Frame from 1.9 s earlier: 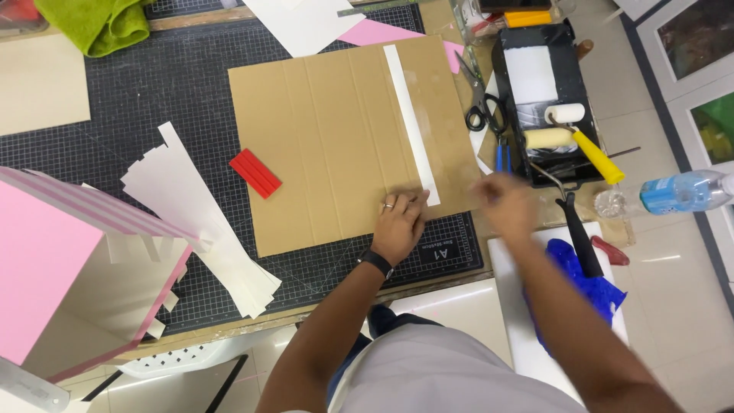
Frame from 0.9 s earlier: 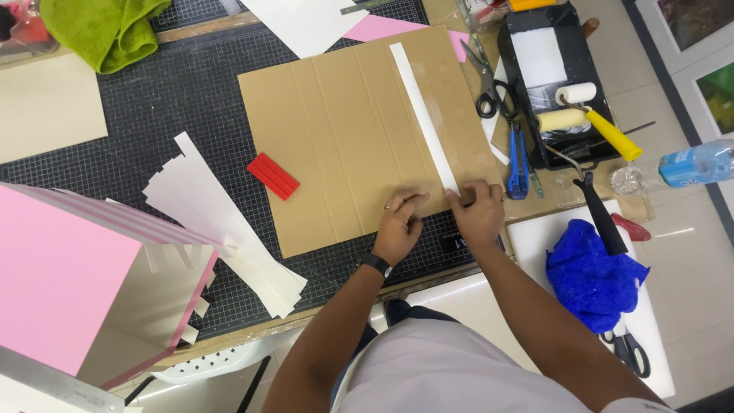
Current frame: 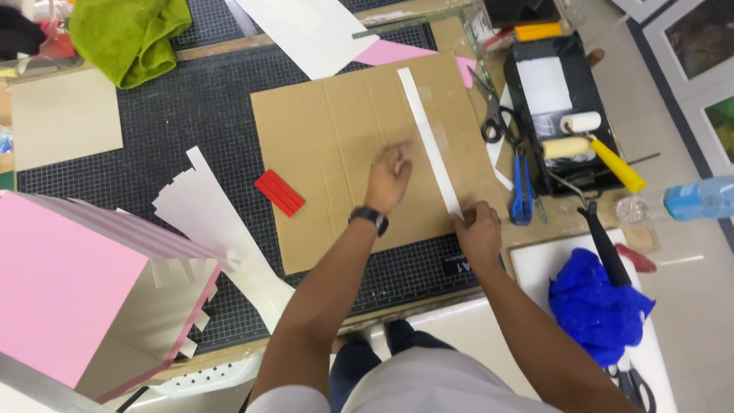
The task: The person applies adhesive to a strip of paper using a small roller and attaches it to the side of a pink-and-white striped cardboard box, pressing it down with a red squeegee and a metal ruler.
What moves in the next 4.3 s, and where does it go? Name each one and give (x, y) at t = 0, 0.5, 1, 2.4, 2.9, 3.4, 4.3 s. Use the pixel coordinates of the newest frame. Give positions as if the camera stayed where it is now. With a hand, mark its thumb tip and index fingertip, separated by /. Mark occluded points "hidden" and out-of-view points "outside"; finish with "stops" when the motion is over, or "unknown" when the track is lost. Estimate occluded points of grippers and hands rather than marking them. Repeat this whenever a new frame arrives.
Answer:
white paper strip: (430, 142) (434, 146) (438, 147) (322, 84) (104, 216) outside (14, 329)
left hand: (408, 161)/(410, 143) (405, 67)/(394, 61) (426, 61)/(399, 58) unknown
right hand: (456, 216)/(469, 212) (459, 211)/(472, 208) (454, 213)/(466, 211) (366, 216)/(365, 213) (232, 292)/(237, 298) (94, 378)/(106, 385) (127, 375)/(138, 384)

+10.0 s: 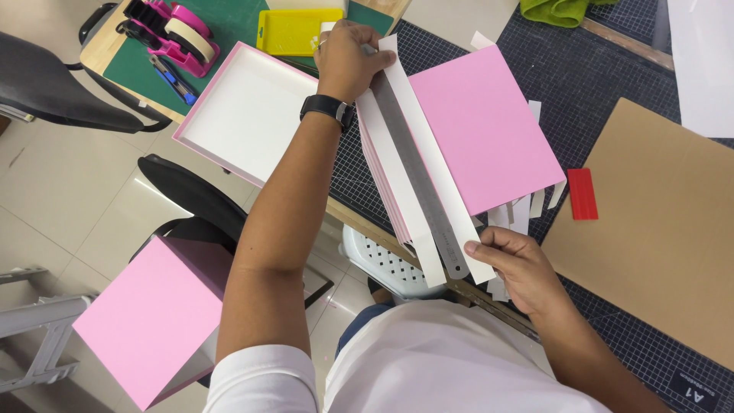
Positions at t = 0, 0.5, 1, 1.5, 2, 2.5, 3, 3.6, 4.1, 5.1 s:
metal ruler: (414, 158) (414, 158) (414, 158) (414, 158) (414, 158) (414, 158) (414, 158) (414, 158) (414, 158) (413, 178)
left hand: (393, 53)/(381, 50) (393, 53)/(381, 49) (392, 53)/(381, 50) (392, 53)/(380, 51) (392, 55)/(379, 55) (392, 53)/(376, 58) (381, 45)/(372, 10) (420, 155)/(433, 159) (421, 161)/(432, 164) (409, 159)/(430, 162)
right hand: (470, 247)/(487, 261) (469, 247)/(488, 262) (470, 247)/(486, 261) (469, 247)/(488, 261) (469, 247)/(487, 261) (469, 246)/(484, 261) (470, 245)/(483, 261) (470, 246)/(472, 256) (470, 246)/(471, 255) (460, 273)/(462, 277)

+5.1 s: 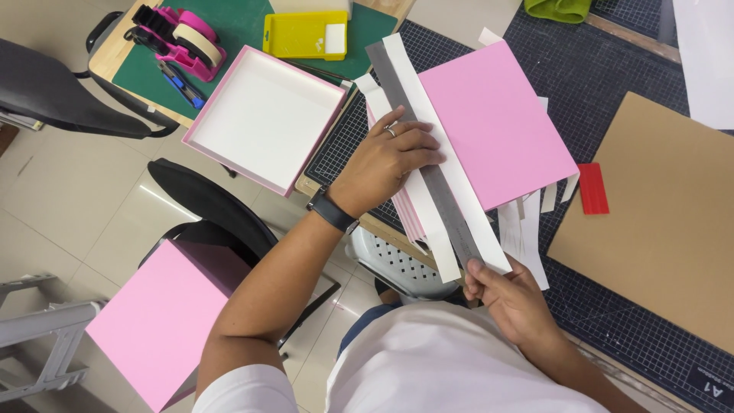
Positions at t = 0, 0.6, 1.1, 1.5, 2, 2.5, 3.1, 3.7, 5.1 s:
metal ruler: (431, 171) (420, 165) (482, 144) (643, 107) (577, 140) stops
left hand: (421, 155)/(442, 157) (372, 125)/(408, 113) (372, 56)/(364, 46) (410, 64)/(376, 82) (409, 66)/(393, 82) (411, 62)/(391, 84) (415, 66)/(389, 85) (414, 64)/(390, 85) (450, 222)/(463, 169)
right hand: (474, 268)/(477, 272) (468, 278)/(475, 282) (549, 305)/(545, 298) (618, 217)/(629, 218) (563, 210)/(570, 210) (548, 181)/(549, 175) (489, 194)/(479, 186) (481, 199)/(479, 186) (596, 209)/(611, 192)

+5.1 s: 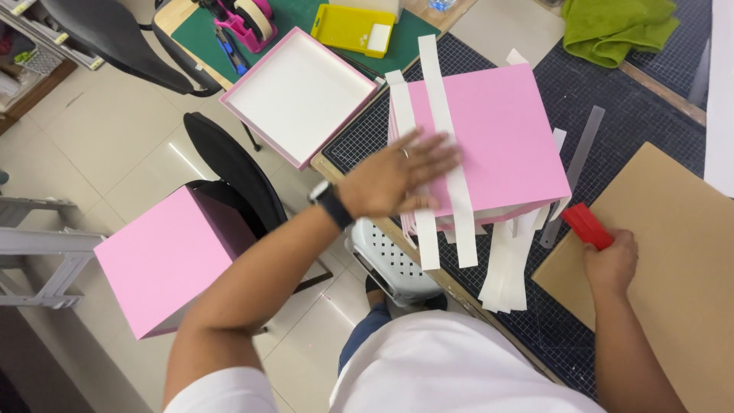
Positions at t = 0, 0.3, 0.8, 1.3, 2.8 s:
red squeegee: (587, 226) (623, 199) (460, 143) (461, 136) (477, 105)
left hand: (437, 208)/(462, 166) (435, 90)/(438, 56) (417, 124)/(371, 81) (416, 122)/(380, 80) (422, 126)/(406, 76)
right hand: (590, 247)/(608, 234) (617, 213)/(624, 216) (471, 148)/(467, 126) (469, 137)/(466, 118) (483, 116)/(480, 86)

